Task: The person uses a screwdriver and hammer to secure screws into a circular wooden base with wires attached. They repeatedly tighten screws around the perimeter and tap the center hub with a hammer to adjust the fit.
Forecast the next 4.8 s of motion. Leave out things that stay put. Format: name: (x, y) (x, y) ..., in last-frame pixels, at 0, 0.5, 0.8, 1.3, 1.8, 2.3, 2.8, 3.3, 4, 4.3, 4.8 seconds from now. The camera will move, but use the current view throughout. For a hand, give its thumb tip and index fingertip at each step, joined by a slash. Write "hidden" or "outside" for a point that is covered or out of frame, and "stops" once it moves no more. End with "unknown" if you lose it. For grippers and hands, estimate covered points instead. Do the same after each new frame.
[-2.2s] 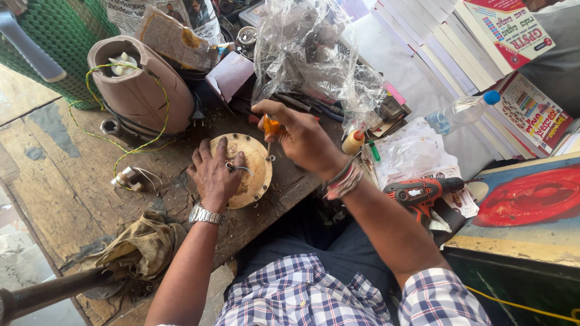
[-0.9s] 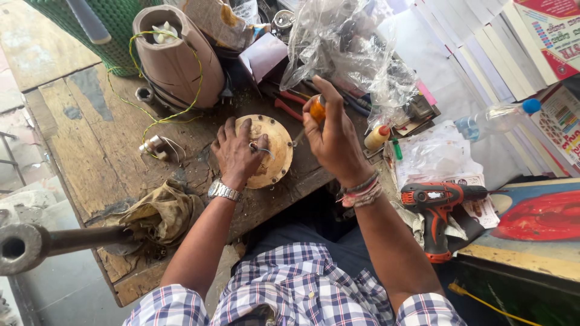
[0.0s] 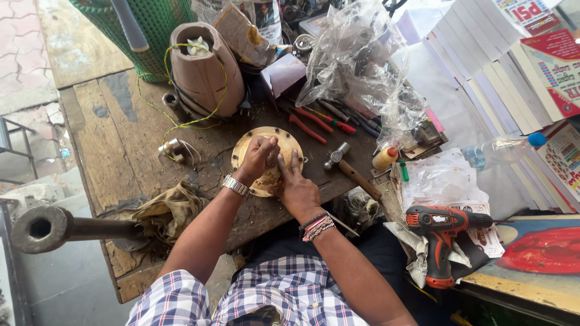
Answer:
orange-handled screwdriver: (333, 217) (335, 137) (341, 120) (318, 115) (309, 104) (298, 100) (294, 95) (305, 103) (334, 217) (343, 219) (336, 120)
round cream base with center hub: (267, 161) (269, 152) (269, 154) (270, 150) (270, 150) (270, 150) (270, 150) (270, 150) (267, 152) (264, 158) (273, 151)
left hand: (273, 138)/(266, 159) (281, 168)/(248, 133) (277, 156)/(274, 128) (279, 145)/(280, 126) (279, 145)/(281, 127) (279, 146)/(281, 129) (278, 145)/(282, 129) (278, 144)/(279, 126) (280, 133)/(269, 151) (279, 167)/(252, 132) (282, 154)/(274, 119)
right hand: (276, 188)/(279, 153) (331, 147)/(335, 119) (339, 122)/(354, 94) (316, 116)/(326, 88) (307, 108)/(304, 82) (296, 66)/(287, 70) (291, 54)/(291, 57) (284, 88)/(286, 80) (270, 182)/(276, 150) (278, 181)/(283, 155) (335, 100)/(339, 89)

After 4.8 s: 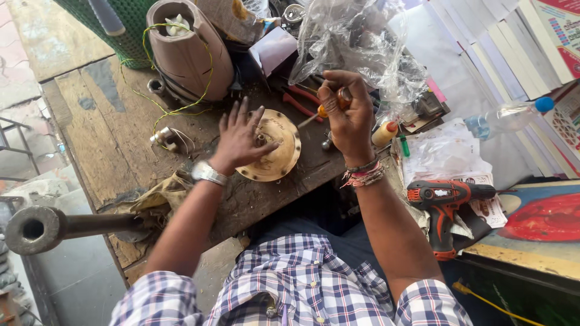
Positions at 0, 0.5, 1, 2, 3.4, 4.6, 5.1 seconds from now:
orange-handled screwdriver: (324, 111) (311, 107) (290, 103) (287, 93) (291, 103) (300, 98) (345, 124)
left hand: (275, 148)/(263, 112) (277, 137)/(267, 117) (275, 137)/(268, 118) (271, 137)/(270, 119) (271, 139)/(269, 121) (274, 141)/(255, 113) (271, 147)/(271, 137)
right hand: (321, 90)/(325, 78) (317, 92)/(323, 86) (284, 75)/(279, 77) (280, 58)/(275, 61) (279, 95)/(270, 80) (296, 96)/(296, 58) (346, 124)/(360, 93)

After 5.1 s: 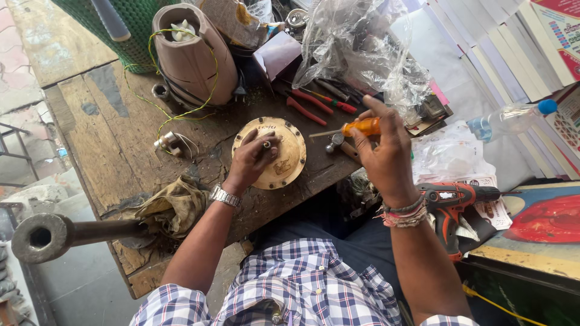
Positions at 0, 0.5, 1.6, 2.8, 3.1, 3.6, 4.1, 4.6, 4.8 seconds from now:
orange-handled screwdriver: (352, 129) (346, 132) (341, 138) (319, 151) (320, 154) (314, 140) (315, 132) stops
left hand: (275, 152)/(276, 142) (278, 147)/(269, 136) (287, 152)/(245, 128) stops
right hand: (352, 130)/(367, 99) (343, 136)/(356, 103) (341, 140)/(351, 108) (327, 160)/(303, 143) (330, 162)/(308, 152) (310, 150)/(296, 121) (307, 139)/(302, 103) (311, 139)/(310, 105) (305, 142)/(311, 110)

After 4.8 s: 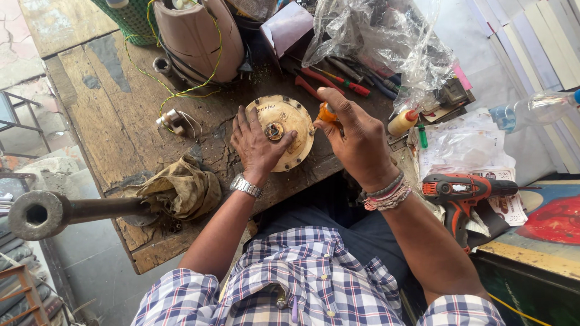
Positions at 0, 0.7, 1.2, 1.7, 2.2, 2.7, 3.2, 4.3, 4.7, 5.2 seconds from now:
orange-handled screwdriver: (325, 115) (360, 127) (354, 133) (356, 132) (353, 121) (346, 119) (324, 121) (323, 104) (339, 120) (355, 135)
right hand: (315, 124)/(324, 90) (356, 133)/(384, 106) (351, 140)/(375, 111) (352, 139)/(377, 107) (350, 128)/(371, 96) (345, 124)/(364, 93) (321, 127)/(321, 98) (321, 100)/(319, 75) (341, 121)/(355, 94) (354, 140)/(370, 112)

